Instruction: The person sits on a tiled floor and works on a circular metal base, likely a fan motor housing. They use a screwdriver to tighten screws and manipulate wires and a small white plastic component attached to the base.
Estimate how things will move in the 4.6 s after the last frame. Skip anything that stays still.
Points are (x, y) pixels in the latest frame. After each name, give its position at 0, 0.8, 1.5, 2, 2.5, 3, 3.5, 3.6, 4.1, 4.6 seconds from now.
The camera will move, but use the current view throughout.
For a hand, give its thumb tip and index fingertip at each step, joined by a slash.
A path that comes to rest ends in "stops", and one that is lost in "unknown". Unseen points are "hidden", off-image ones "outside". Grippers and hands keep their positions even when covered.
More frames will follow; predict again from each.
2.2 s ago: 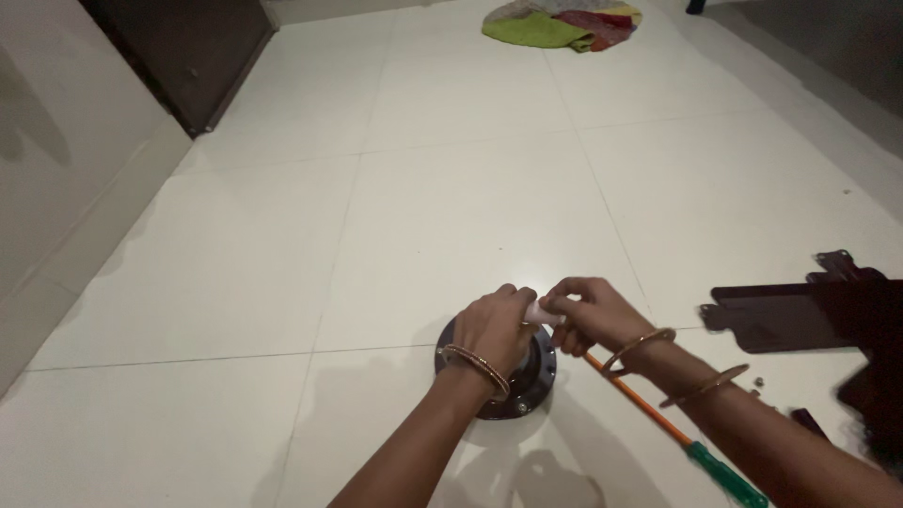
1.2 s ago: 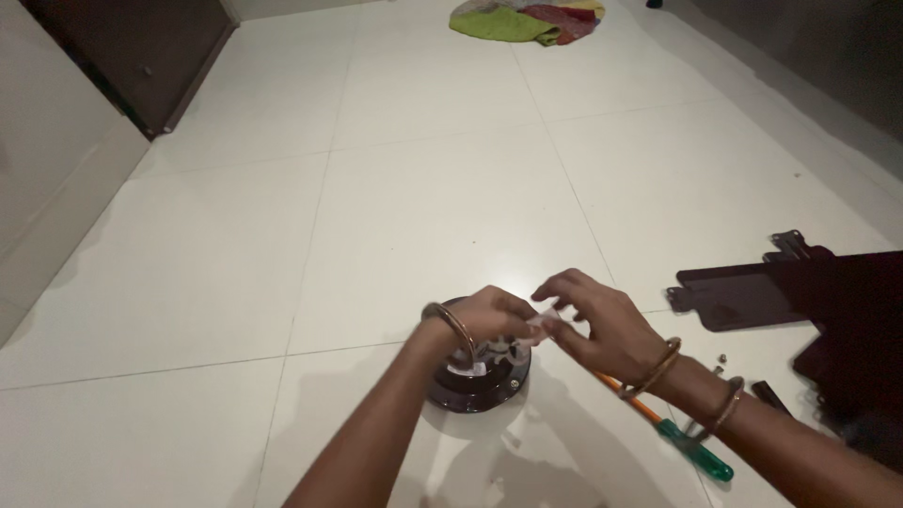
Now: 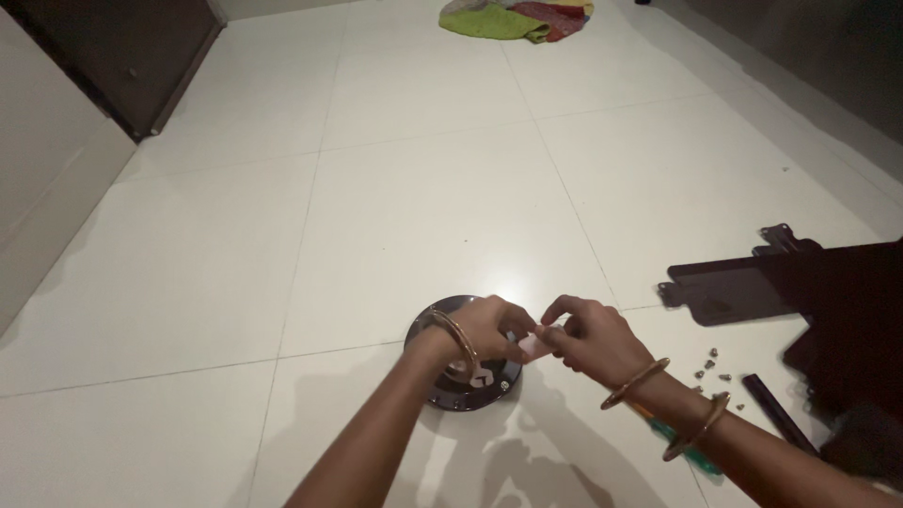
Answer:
white cylindrical capacitor: (536, 344) (523, 346) (499, 376) (424, 366) stops
white plastic wire connector with ring clip: (478, 375) (478, 375) (452, 357) (433, 353) (424, 347) stops
left hand: (525, 365)/(532, 333) (442, 327)/(437, 327) (465, 362)/(462, 359) (461, 370)/(469, 364) (462, 368)/(470, 363) (465, 369)/(470, 362) (471, 367)/(472, 364) stops
right hand: (539, 332)/(548, 329) (540, 346)/(538, 342) (532, 406)/(520, 389) (514, 381)/(506, 365) (480, 368)/(480, 363) (481, 366)/(485, 363) (484, 360)/(484, 359) (482, 364)/(478, 355) (488, 364)/(488, 361) (483, 368)/(490, 363)

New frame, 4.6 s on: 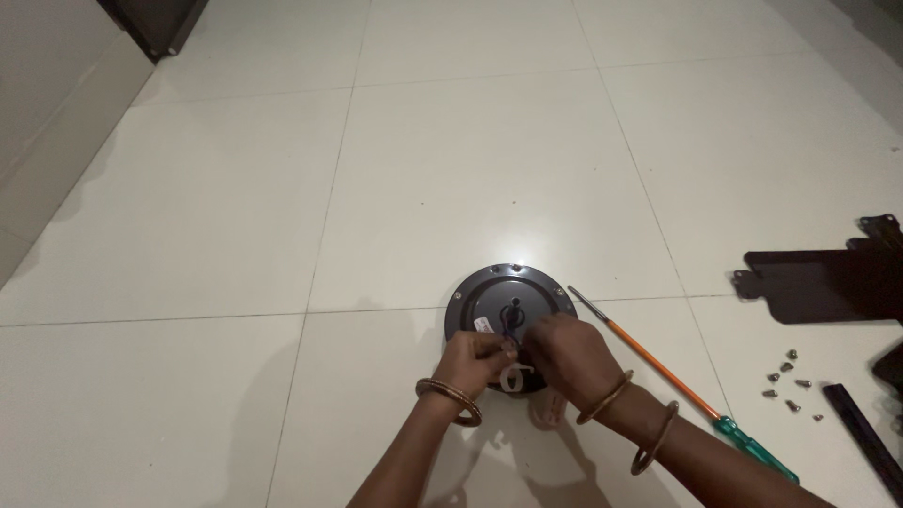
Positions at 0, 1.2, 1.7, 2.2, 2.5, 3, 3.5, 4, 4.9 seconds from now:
white plastic wire connector with ring clip: (511, 370) (502, 365) (507, 364) (506, 366) (506, 366) (501, 370) (484, 369) (475, 370) (471, 370)
left hand: (511, 353)/(513, 351) (507, 352)/(508, 347) (508, 349)/(515, 348) (509, 348)/(515, 350) (508, 347)/(513, 349) (502, 352)/(507, 352) (492, 355)/(500, 357) (485, 378)/(494, 370) (480, 359)/(488, 366)
right hand: (526, 352)/(535, 348) (510, 342)/(514, 341) (522, 334)/(523, 335) (522, 336)/(519, 337) (517, 338)/(517, 339) (530, 341)/(519, 336) (512, 344)/(506, 338) (514, 348)/(505, 340) (510, 353)/(505, 347)

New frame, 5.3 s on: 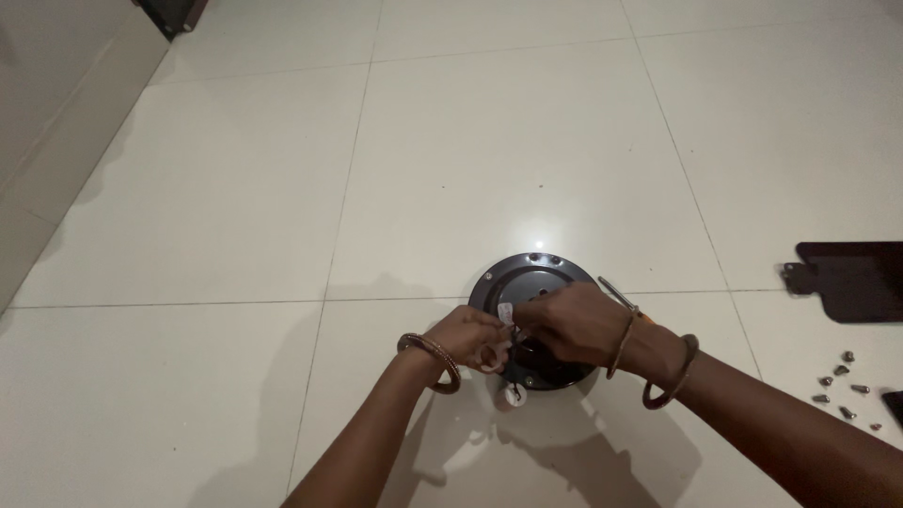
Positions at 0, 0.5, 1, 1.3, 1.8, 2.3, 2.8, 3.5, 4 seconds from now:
orange screwdriver with green handle: (714, 380) (714, 380) (714, 380) (714, 380) (705, 369) (746, 379) (765, 367) (759, 356) (759, 348)
left hand: (504, 332)/(511, 342) (511, 327)/(511, 341) (510, 327)/(505, 327) (511, 332)/(506, 326) (498, 326)/(498, 325) stops
right hand: (531, 329)/(526, 325) (527, 329)/(526, 322) (523, 329)/(521, 321) (521, 325)/(519, 322) (657, 358)/(663, 319) (688, 356)/(677, 335) (667, 345)/(632, 329) (658, 337)/(626, 325) (662, 340)/(637, 325)

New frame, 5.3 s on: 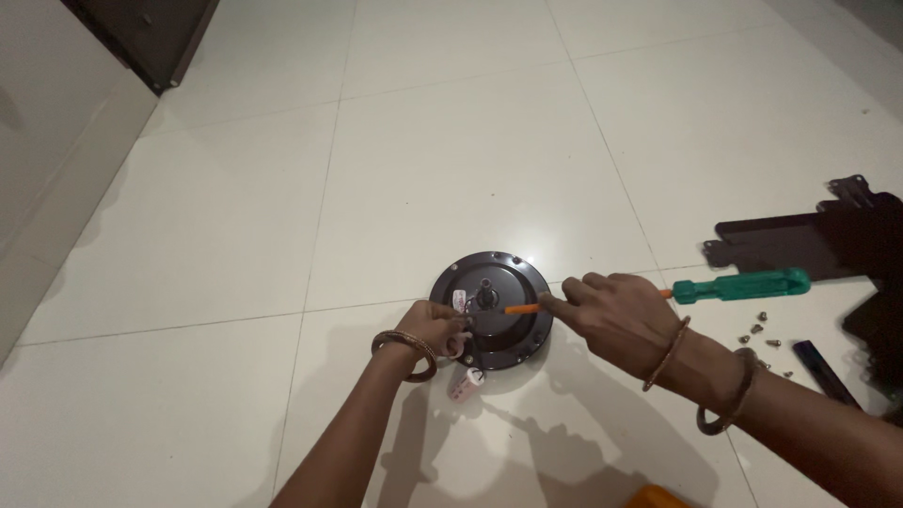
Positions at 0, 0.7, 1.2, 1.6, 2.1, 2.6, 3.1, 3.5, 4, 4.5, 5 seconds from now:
orange screwdriver with green handle: (642, 296) (645, 302) (647, 298) (645, 297) (652, 307) (651, 306) (650, 304) (682, 302) (653, 334) (635, 333) (635, 333)
right hand: (588, 313)/(544, 295) (589, 306)/(548, 299) (592, 306)/(553, 299) (586, 307)/(568, 310) (590, 313)/(563, 304) (596, 315)/(560, 308) (594, 314)/(565, 303) (610, 300)/(609, 301) (614, 322)/(611, 312) (520, 318)/(522, 306) (473, 322)/(476, 318)

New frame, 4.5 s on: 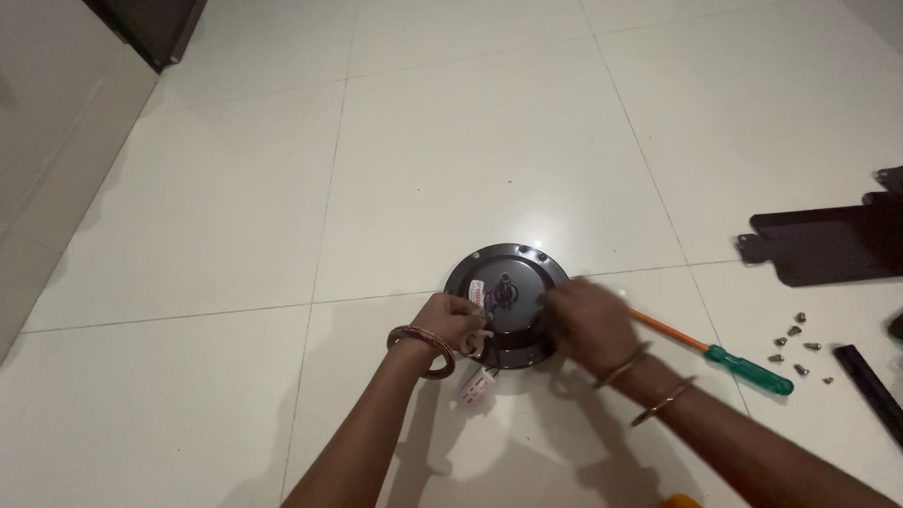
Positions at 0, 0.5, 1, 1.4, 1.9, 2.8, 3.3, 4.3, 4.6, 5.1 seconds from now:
right hand: (544, 315)/(545, 303) (494, 319)/(498, 314) (499, 313)/(495, 303) (501, 309)/(493, 305) (496, 311)/(498, 308) (508, 331)/(514, 321) (501, 324)/(502, 317) (501, 320)/(505, 313) (500, 319)/(505, 317) (520, 293)/(511, 288)

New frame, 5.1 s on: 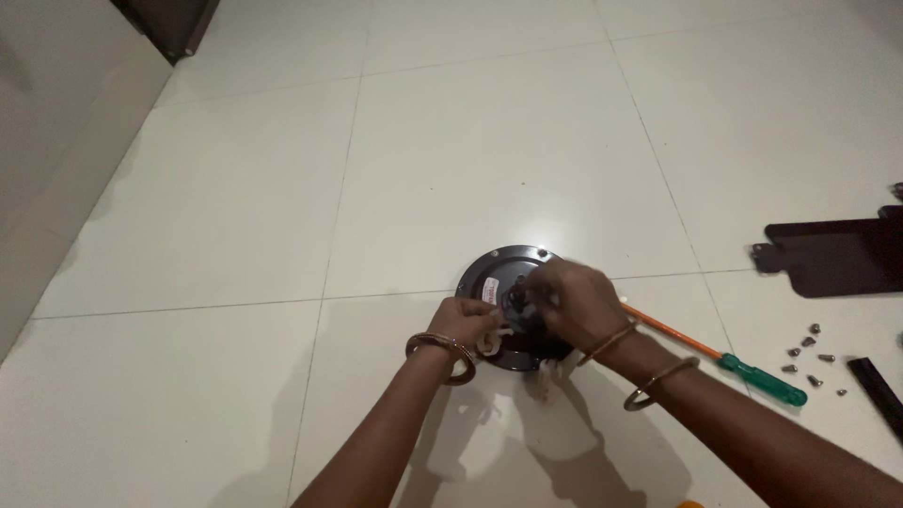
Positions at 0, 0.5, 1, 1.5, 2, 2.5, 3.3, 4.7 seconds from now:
white cylindrical capacitor: (549, 381) (549, 381) (549, 381) (549, 381) (549, 381) (549, 381) (549, 373) (567, 279)
white plastic wire connector with ring clip: (491, 334) (489, 336) (495, 334) (490, 325) (486, 324) (488, 328) (500, 296) (500, 236)
left hand: (498, 315)/(499, 316) (497, 320)/(500, 325) (494, 321)/(495, 330) (492, 307)/(494, 313) (489, 305)/(495, 310) (488, 303)/(491, 309) (507, 307)/(499, 291) (507, 247)/(502, 245)
right hand: (534, 295)/(526, 290) (503, 309)/(502, 307) (512, 312)/(501, 310) (589, 275)/(589, 256) (637, 323)/(635, 300) (506, 334)/(509, 329) (526, 305)/(523, 312) (520, 243)/(522, 241)

